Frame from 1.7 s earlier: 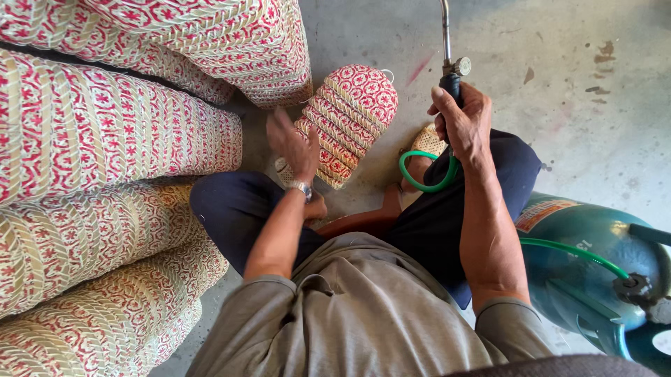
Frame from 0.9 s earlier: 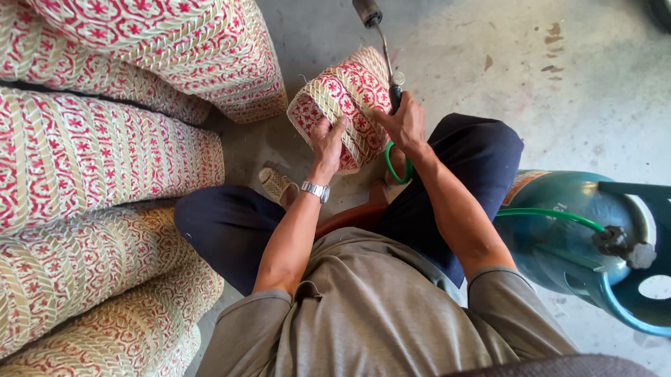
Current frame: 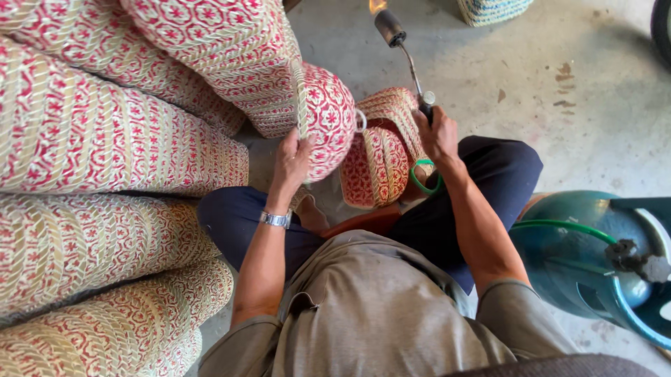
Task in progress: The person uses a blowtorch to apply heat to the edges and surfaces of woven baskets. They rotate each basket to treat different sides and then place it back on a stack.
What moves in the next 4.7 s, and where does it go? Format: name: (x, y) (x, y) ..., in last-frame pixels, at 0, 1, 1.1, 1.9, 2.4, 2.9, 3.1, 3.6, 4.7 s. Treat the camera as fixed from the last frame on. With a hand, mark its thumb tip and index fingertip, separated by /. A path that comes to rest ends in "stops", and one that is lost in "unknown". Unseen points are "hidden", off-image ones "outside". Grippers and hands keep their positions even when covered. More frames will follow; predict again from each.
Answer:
gas blowtorch: (417, 86) (345, 124) (343, 123) (323, 156) (333, 139) (334, 129) (332, 134) (331, 123) (292, 141)
red patterned woven basket with loop: (321, 121) (170, 125) (168, 121) (145, 91) (154, 87) (148, 96) (164, 105) (179, 103) (184, 104)
green gas hose: (423, 186) (419, 215) (419, 215) (411, 225) (412, 225) (416, 226) (419, 232) (418, 232) (408, 240)
left hand: (314, 134)/(315, 134) (74, 154)/(107, 121) (76, 159)/(107, 123) (98, 157)/(121, 113) (101, 161)/(124, 118) (79, 147)/(115, 130) (98, 141)/(134, 152) (123, 137)/(149, 159) (164, 139)/(194, 146)
right hand: (414, 111)/(427, 118) (381, 162)/(385, 147) (380, 161)/(392, 152) (368, 188)/(384, 176) (366, 178)/(389, 174) (372, 168)/(391, 164) (369, 167)/(390, 163) (365, 159)/(384, 157) (341, 176)/(367, 168)

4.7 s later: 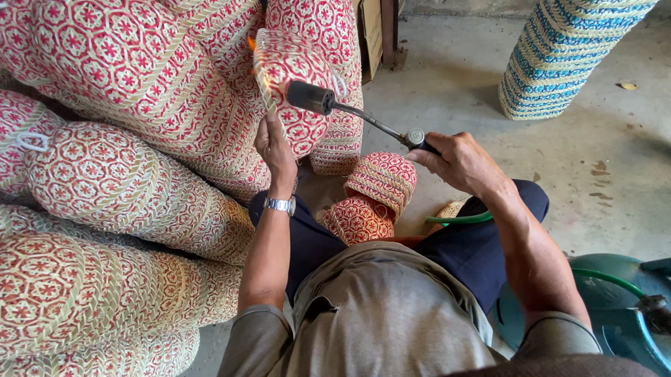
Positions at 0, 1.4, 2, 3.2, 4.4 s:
gas blowtorch: (377, 124) (401, 114) (417, 107) (426, 81) (383, 138)
red patterned woven basket with loop: (294, 92) (286, 96) (258, 73) (326, 102) (353, 131)
green gas hose: (461, 220) (477, 219) (483, 222) (426, 206) (452, 215)
left hand: (271, 114)/(286, 127) (285, 117)/(291, 111) (286, 136)/(290, 121) (359, 155)/(360, 144) (315, 160)/(322, 154)
right hand: (412, 156)/(432, 157) (437, 145)/(447, 151) (445, 144)/(465, 145) (406, 129)/(419, 138) (412, 167)/(422, 169)

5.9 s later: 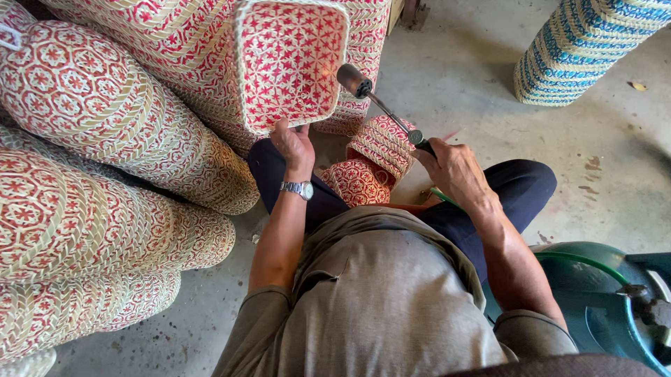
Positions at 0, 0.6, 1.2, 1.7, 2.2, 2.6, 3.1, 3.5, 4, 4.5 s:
gas blowtorch: (390, 115) (386, 125) (411, 111) (418, 120) (437, 96) (411, 83) (387, 93) (450, 113) (444, 98) (451, 116)
red patterned woven basket with loop: (292, 66) (292, 73) (289, 73) (301, 69) (308, 64) (337, 78) (365, 75) (336, 80) (330, 92) (325, 104)
green gas hose: (445, 198) (452, 202) (460, 207) (466, 212) (476, 215) (468, 205) (454, 203) (477, 218) (487, 220) (491, 225)
left hand: (286, 119)/(284, 112) (296, 125)/(292, 114) (291, 124)/(286, 111) (286, 118)/(284, 109) (275, 105)/(274, 101) (300, 103)/(297, 94) (326, 101)/(324, 95) (299, 95)/(294, 103) (293, 77)/(288, 81) (293, 69)/(292, 55)
right hand: (414, 154)/(431, 156) (410, 161)/(424, 161) (429, 148)/(446, 152) (439, 150)/(450, 159) (457, 135)/(460, 154) (430, 122)/(445, 126) (412, 133)/(421, 131) (470, 151)/(473, 173) (469, 133)/(474, 161) (482, 150)/(490, 175)

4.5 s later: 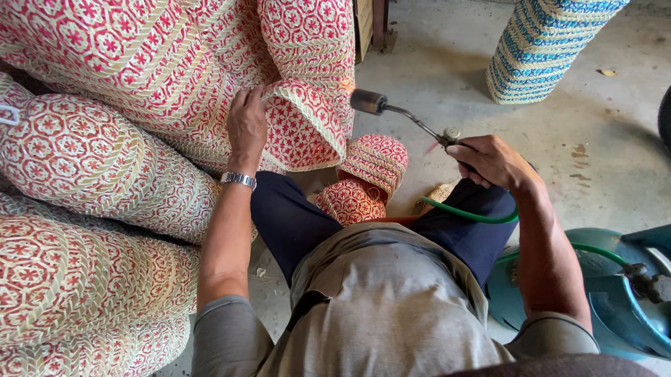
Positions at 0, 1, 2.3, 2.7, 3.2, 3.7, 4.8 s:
gas blowtorch: (416, 120) (361, 103) (462, 97) (476, 73) (469, 58) (463, 50) (443, 67)
red patterned woven basket with loop: (300, 126) (330, 97) (385, 142) (376, 118) outside outside outside
green gas hose: (472, 218) (432, 198) (428, 209) (448, 197) (444, 171) (445, 156) (442, 160)
left hand: (263, 98)/(259, 86) (296, 130)/(294, 127) (374, 192)/(354, 153) (343, 130)/(342, 131) outside outside unknown
right hand: (450, 147)/(463, 170) (388, 140)/(400, 142) (436, 140)/(442, 147) (462, 110)/(458, 125) (459, 92)/(454, 108) (455, 84)/(450, 103) (442, 94)/(439, 113)

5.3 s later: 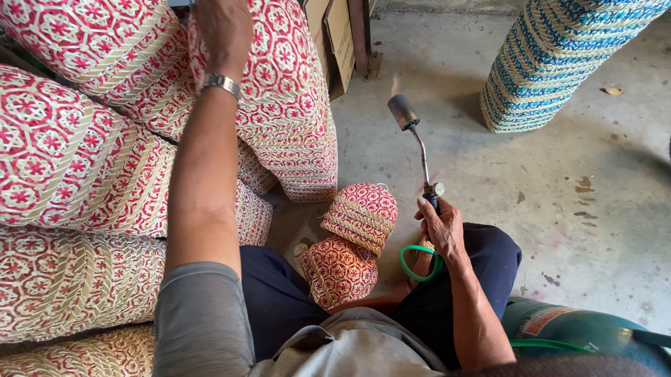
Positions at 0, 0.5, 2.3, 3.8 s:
gas blowtorch: (424, 162) (426, 161) (449, 171) (431, 173)
red patterned woven basket with loop: (339, 271) (339, 271) (339, 271) (382, 215)
green gas hose: (421, 278) (422, 276) (429, 264) (431, 267)
left hand: outside (304, 30)/(287, 4) (321, 158)/(295, 132) (371, 210)/(368, 207)
right hand: (421, 199)/(420, 211) (422, 198)/(422, 211) (440, 185)/(438, 197) (415, 203)/(433, 206)

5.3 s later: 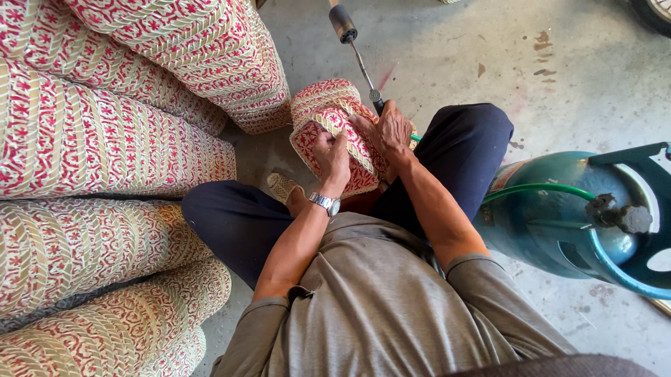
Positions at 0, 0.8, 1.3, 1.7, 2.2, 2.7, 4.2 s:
gas blowtorch: (368, 79) (348, 86) (307, 113) (311, 109) (312, 115) (310, 131) (317, 114)
red patterned woven basket with loop: (330, 149) (206, 154) (142, 167) (117, 172) (105, 155) (92, 127) (98, 161)
red patterned woven basket: (369, 147) (350, 185) stops
green gas hose: (415, 138) (393, 177) (398, 190) (399, 194) (400, 195) (396, 194) (404, 197)
left hand: (343, 128)/(338, 135) (178, 125)/(194, 144) (92, 132)/(117, 159) (59, 153)/(96, 150) (55, 169)/(76, 136) (76, 163)/(85, 119) (66, 155)/(104, 167)
right hand: (353, 118)/(386, 114) (372, 119)/(382, 132) (346, 138)/(367, 138) (350, 141)/(369, 139) (352, 144)/(375, 142) (348, 153)/(373, 149) (350, 140)/(374, 145)

